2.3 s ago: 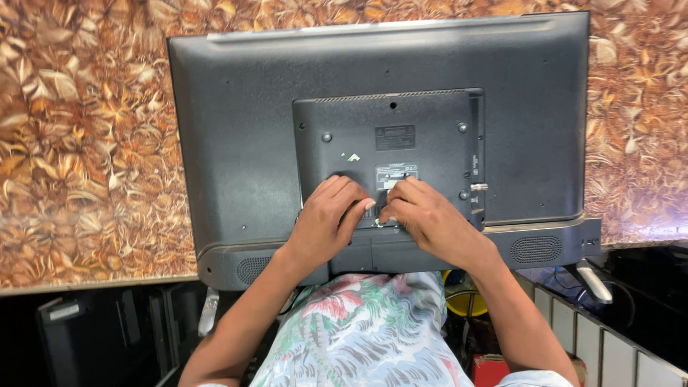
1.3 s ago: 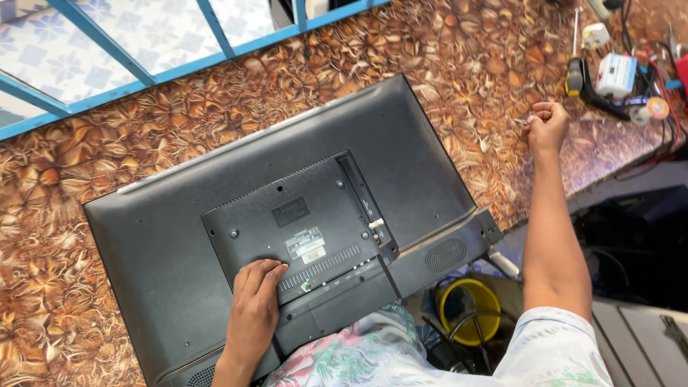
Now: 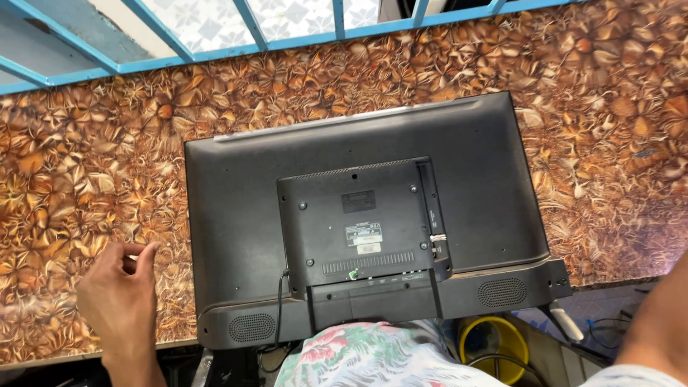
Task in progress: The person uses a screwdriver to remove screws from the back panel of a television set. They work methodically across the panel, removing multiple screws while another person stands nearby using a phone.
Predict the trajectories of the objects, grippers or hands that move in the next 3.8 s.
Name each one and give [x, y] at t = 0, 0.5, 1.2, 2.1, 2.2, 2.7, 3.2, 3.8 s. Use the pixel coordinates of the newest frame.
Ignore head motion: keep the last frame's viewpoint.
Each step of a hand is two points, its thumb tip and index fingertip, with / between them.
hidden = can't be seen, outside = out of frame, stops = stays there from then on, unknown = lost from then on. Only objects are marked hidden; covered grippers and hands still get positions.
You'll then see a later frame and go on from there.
black and yellow screwdriver: hidden [599, 183] [615, 272] [639, 185] [638, 198] [612, 266] [521, 219] [504, 199]
left hand: [153, 250]/[140, 256] [316, 281]/[303, 288] [326, 274]/[321, 274] unknown

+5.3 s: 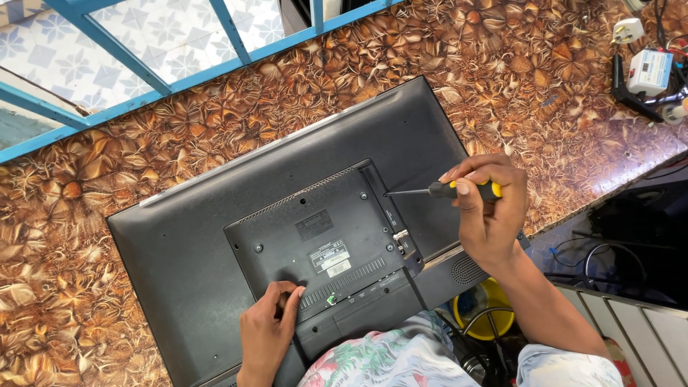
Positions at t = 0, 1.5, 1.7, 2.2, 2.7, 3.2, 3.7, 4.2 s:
black and yellow screwdriver: [439, 189] [421, 192] [434, 187] [424, 200] [420, 191] [419, 195] [421, 178] [440, 188]
left hand: [300, 293]/[296, 295] [305, 293]/[299, 296] [308, 296]/[299, 299] [353, 336]/[344, 314] outside [398, 209]/[401, 168] [412, 188]/[422, 180] [403, 204]/[404, 181]
right hand: [467, 183]/[475, 180] [450, 183]/[413, 168] [439, 182]/[443, 149] [460, 187]/[426, 184] [441, 189]/[429, 166] [412, 185]/[422, 155] [459, 184]/[415, 169] [463, 198]/[450, 163]

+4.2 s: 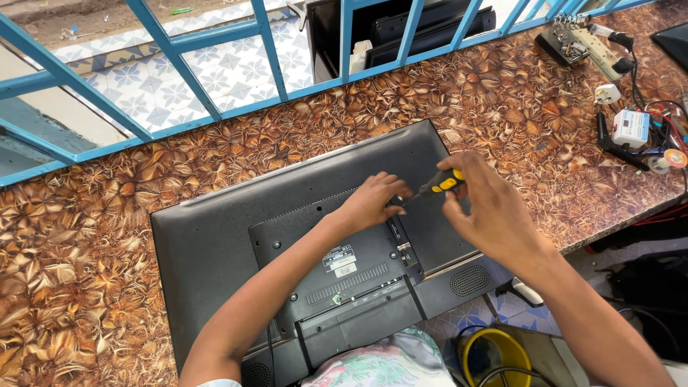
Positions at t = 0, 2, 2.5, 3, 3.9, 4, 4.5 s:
right hand: [452, 195]/[441, 163] [416, 253]/[414, 243] [412, 251]/[408, 249] [415, 254]/[408, 246] [413, 250]/[415, 252] [425, 253]/[415, 253] [409, 251]/[412, 245]

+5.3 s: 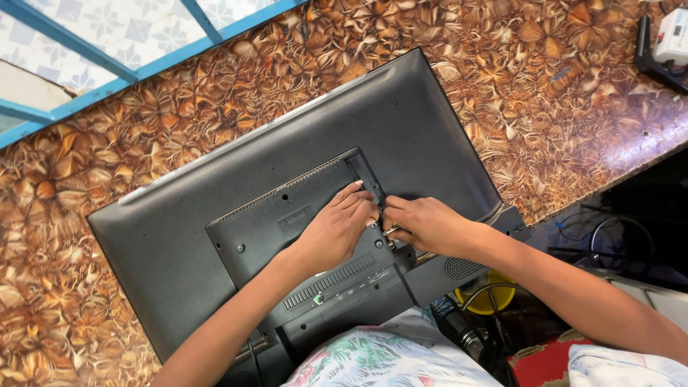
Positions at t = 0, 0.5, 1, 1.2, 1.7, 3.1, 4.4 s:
right hand: [393, 232]/[390, 225] [394, 230]/[394, 225] [390, 231]/[387, 222] [391, 230]/[385, 222] [390, 232]/[386, 225] [409, 239]/[390, 229] [400, 231]/[395, 223]

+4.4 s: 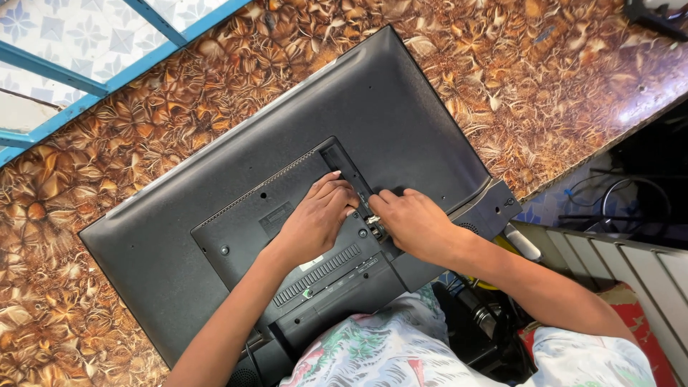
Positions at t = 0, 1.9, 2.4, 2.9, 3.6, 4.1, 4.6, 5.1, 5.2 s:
black and yellow screwdriver: hidden hidden hidden hidden [421, 227] [427, 236] [524, 110] [543, 104] [546, 108]
left hand: [356, 212]/[354, 209] [368, 205]/[364, 203] [368, 204]/[365, 202] [363, 207]/[361, 205] [387, 226]/[391, 227] [386, 231]/[392, 233] [301, 237]/[301, 232] [238, 274]/[237, 273] [236, 279]/[235, 277]

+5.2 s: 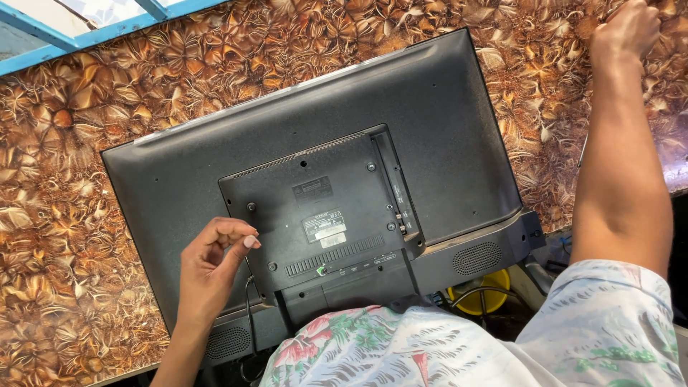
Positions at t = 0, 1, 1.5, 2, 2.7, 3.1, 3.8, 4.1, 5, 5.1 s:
black and yellow screwdriver: [583, 151] [466, 274] [441, 266] [402, 258] [415, 253] [425, 248] [414, 213] [412, 186] [433, 191] [435, 190]
left hand: [253, 237]/[253, 235] [312, 316]/[322, 317] [306, 300]/[316, 302] [305, 299]/[317, 299] [359, 290]/[370, 283] [384, 254]/[387, 230] [397, 221]/[400, 211] [400, 217]/[387, 208] [406, 216]/[391, 214] [404, 217]/[397, 209]
right hand: [618, 34]/[617, 27] [601, 347]/[559, 299] [563, 334]/[519, 293] [463, 261]/[472, 235] [494, 253]/[447, 233] [505, 227]/[459, 214] [478, 202]/[424, 176] [412, 196]/[420, 171] [400, 207]/[408, 201] [404, 206]/[407, 203]

